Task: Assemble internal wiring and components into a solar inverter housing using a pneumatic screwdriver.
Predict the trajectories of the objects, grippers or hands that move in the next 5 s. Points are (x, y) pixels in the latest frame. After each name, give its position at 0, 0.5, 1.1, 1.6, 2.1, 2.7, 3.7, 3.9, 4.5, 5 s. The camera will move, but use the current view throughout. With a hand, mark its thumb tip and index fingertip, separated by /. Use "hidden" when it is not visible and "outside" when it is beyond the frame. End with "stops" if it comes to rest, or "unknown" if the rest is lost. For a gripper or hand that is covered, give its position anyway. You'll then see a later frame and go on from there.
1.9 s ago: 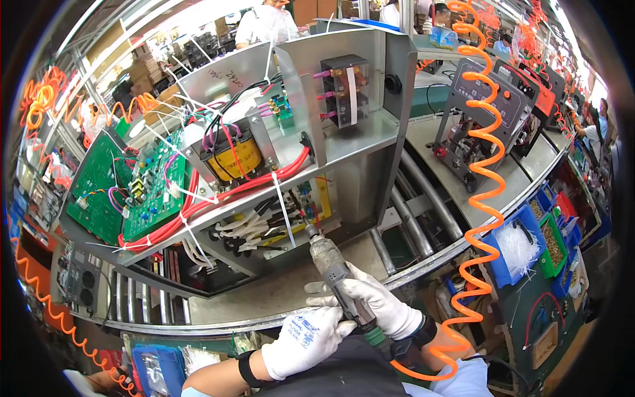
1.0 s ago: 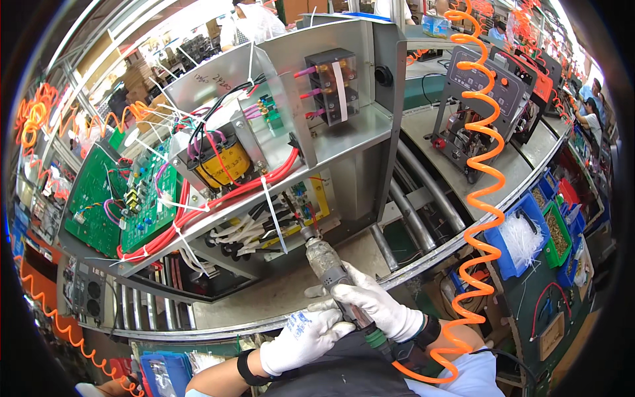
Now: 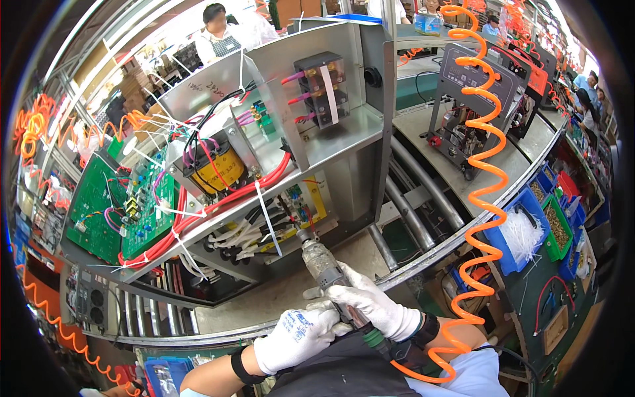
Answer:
grey pneumatic screwdriver: (333, 284) (331, 283) (332, 283) (334, 285) (362, 328) (361, 305) (369, 264) (360, 272) (360, 293) (349, 282)
left hand: (341, 329)/(332, 326) (266, 216)/(272, 186) (263, 211)/(267, 192) (265, 214)/(272, 193) (255, 225)/(252, 210) (294, 358)/(288, 344) outside outside outside (282, 284)/(284, 280)
right hand: (329, 291)/(321, 265) (322, 298)/(322, 262) (317, 298)/(322, 263) (316, 301)/(321, 264) (355, 336)/(356, 315) (350, 316)/(365, 284) (369, 283)/(375, 267) (355, 291)/(373, 261) (349, 304)/(361, 284) (342, 304)/(353, 277)

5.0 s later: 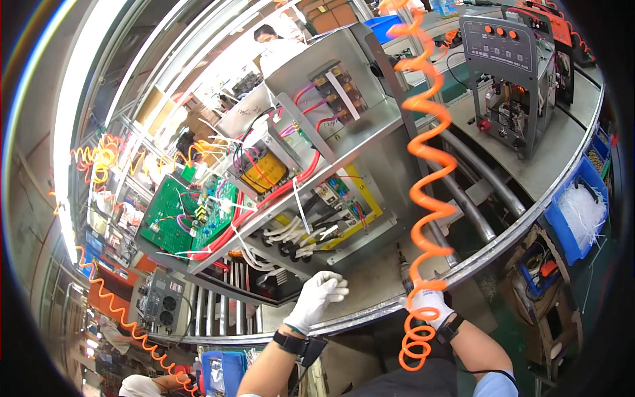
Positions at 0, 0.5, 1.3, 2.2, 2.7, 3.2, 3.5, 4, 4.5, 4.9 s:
white cables with black-sleeved ends: (313, 241) (317, 237) (316, 260) (310, 268) (314, 267) (317, 266) (317, 266) (318, 269) (341, 257) (327, 250)
left hand: (335, 279)/(339, 276) (315, 226)/(323, 240) (318, 252)/(337, 261) (311, 265)/(324, 278) (309, 261)/(318, 271) (310, 260)/(328, 260) (313, 260)/(332, 263) (307, 261)/(321, 264) (338, 270)/(347, 269) (341, 253)/(339, 245)
right hand: (400, 303)/(413, 276) (354, 241)/(353, 222) (345, 227)/(351, 239) (358, 275)/(337, 260) (358, 284)/(337, 266) (344, 288)/(340, 272) (350, 284)/(351, 282) (358, 264)/(360, 264) (369, 253)/(367, 254) (359, 257)/(360, 260)

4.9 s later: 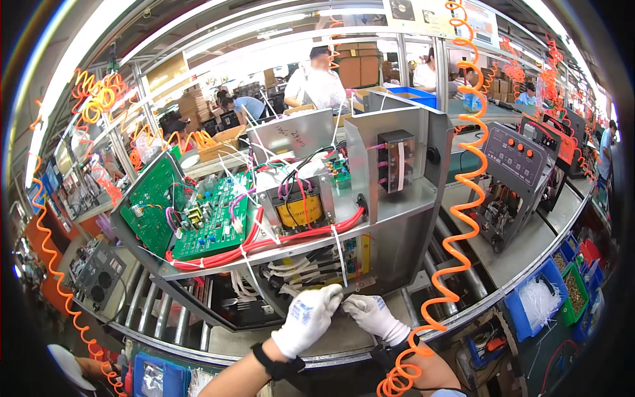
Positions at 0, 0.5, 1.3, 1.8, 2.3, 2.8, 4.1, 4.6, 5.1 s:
grey pneumatic screwdriver: hidden (378, 328) (377, 364) (368, 364) (374, 369) (364, 373) (378, 363) (372, 369) (374, 362)
white cables with black-sleeved ends: (316, 294) (312, 298) (306, 292) (302, 291) (305, 297) (306, 295) (308, 286) (313, 287) (303, 287)
left hand: (335, 301)/(336, 294) (331, 289)/(331, 288) (330, 283)/(326, 294) (326, 278)/(327, 289) (335, 293)/(332, 301) (335, 291)/(332, 297) (334, 292)/(337, 284) stops
right hand: (345, 307)/(343, 310) (374, 348)/(398, 318) (364, 392)/(380, 349) (362, 391)/(377, 346) (371, 396)/(376, 358) outside/(359, 366) (366, 392)/(382, 352) (363, 394)/(374, 356) (381, 382)/(368, 370)

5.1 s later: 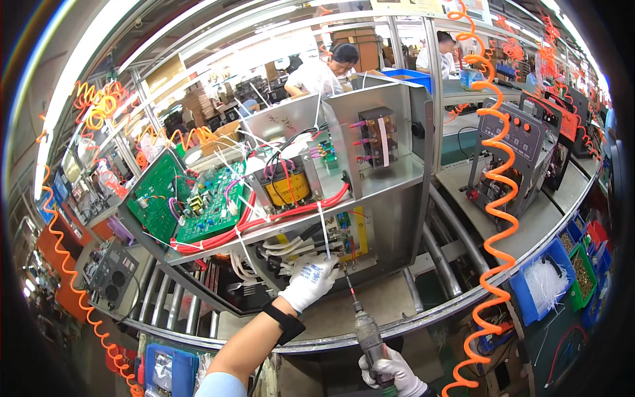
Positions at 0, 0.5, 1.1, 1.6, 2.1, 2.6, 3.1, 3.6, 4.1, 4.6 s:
grey pneumatic screwdriver: (370, 342) (376, 325) (373, 311) (376, 304) (381, 304) (365, 310) (368, 308) (367, 307) (365, 306) (362, 308)
left hand: (336, 271)/(333, 262) (330, 268)/(330, 260) (327, 245)/(325, 234) (329, 246)/(321, 240) (327, 247)/(321, 239) (322, 252)/(322, 241) (323, 248)/(325, 239) (325, 249)/(326, 241) (322, 281)/(318, 263) (363, 338)/(374, 347)
right hand: (377, 363)/(365, 351) (397, 321)/(369, 337) (372, 328)/(366, 316) (381, 320)/(371, 310) (380, 322)/(376, 302) (368, 324)/(360, 318) (372, 320)/(363, 311) (372, 316)/(361, 311) (367, 316)/(353, 310) (371, 314)/(347, 310)

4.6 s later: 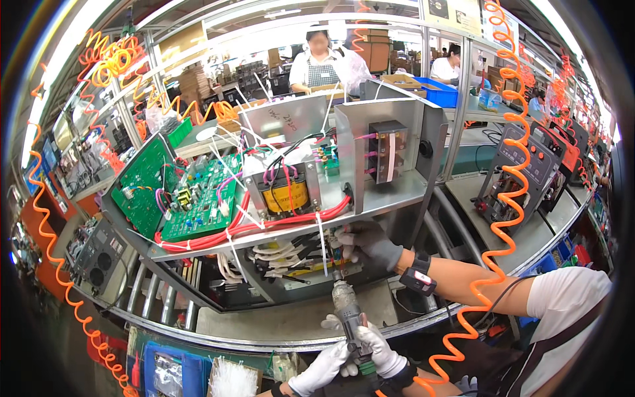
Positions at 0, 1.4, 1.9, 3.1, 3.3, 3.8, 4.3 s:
grey pneumatic screwdriver: (350, 320) (357, 325) (356, 322) (369, 331) (370, 337) (390, 356) (388, 359)
left hand: (348, 347)/(358, 355) (311, 250)/(310, 241) (312, 250)/(309, 240) (326, 252)/(332, 251) (327, 254)/(333, 259) (320, 260)/(332, 266) (322, 276)/(314, 279)
right hand: (359, 327)/(335, 319) (351, 341)/(350, 321) (350, 336)/(350, 316) (368, 353)/(365, 335) (366, 359)/(366, 342) (400, 377)/(382, 353) (395, 383)/(379, 359)

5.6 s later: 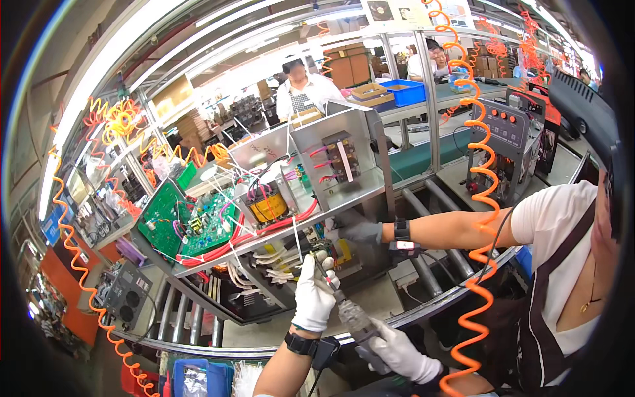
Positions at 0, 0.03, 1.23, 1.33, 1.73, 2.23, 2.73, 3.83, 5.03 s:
grey pneumatic screwdriver: (363, 331) (362, 332) (368, 332) (370, 338) (362, 344) (380, 330) (363, 324) (363, 302) (358, 300)
left hand: (306, 258)/(321, 256) (307, 257)/(323, 254) (331, 282)/(346, 281) (328, 283)/(343, 282) (319, 268)/(334, 270) (311, 255)/(308, 251) (321, 256)/(321, 250) (312, 261)/(314, 251) (317, 267)/(313, 273)
right hand: (376, 339)/(363, 334) (372, 339)/(364, 332) (387, 355)/(377, 355) (383, 358)/(377, 352) (357, 371)/(367, 328) (372, 357)/(381, 320) (358, 350)/(365, 315) (360, 319)/(360, 313) (356, 321)/(355, 302)

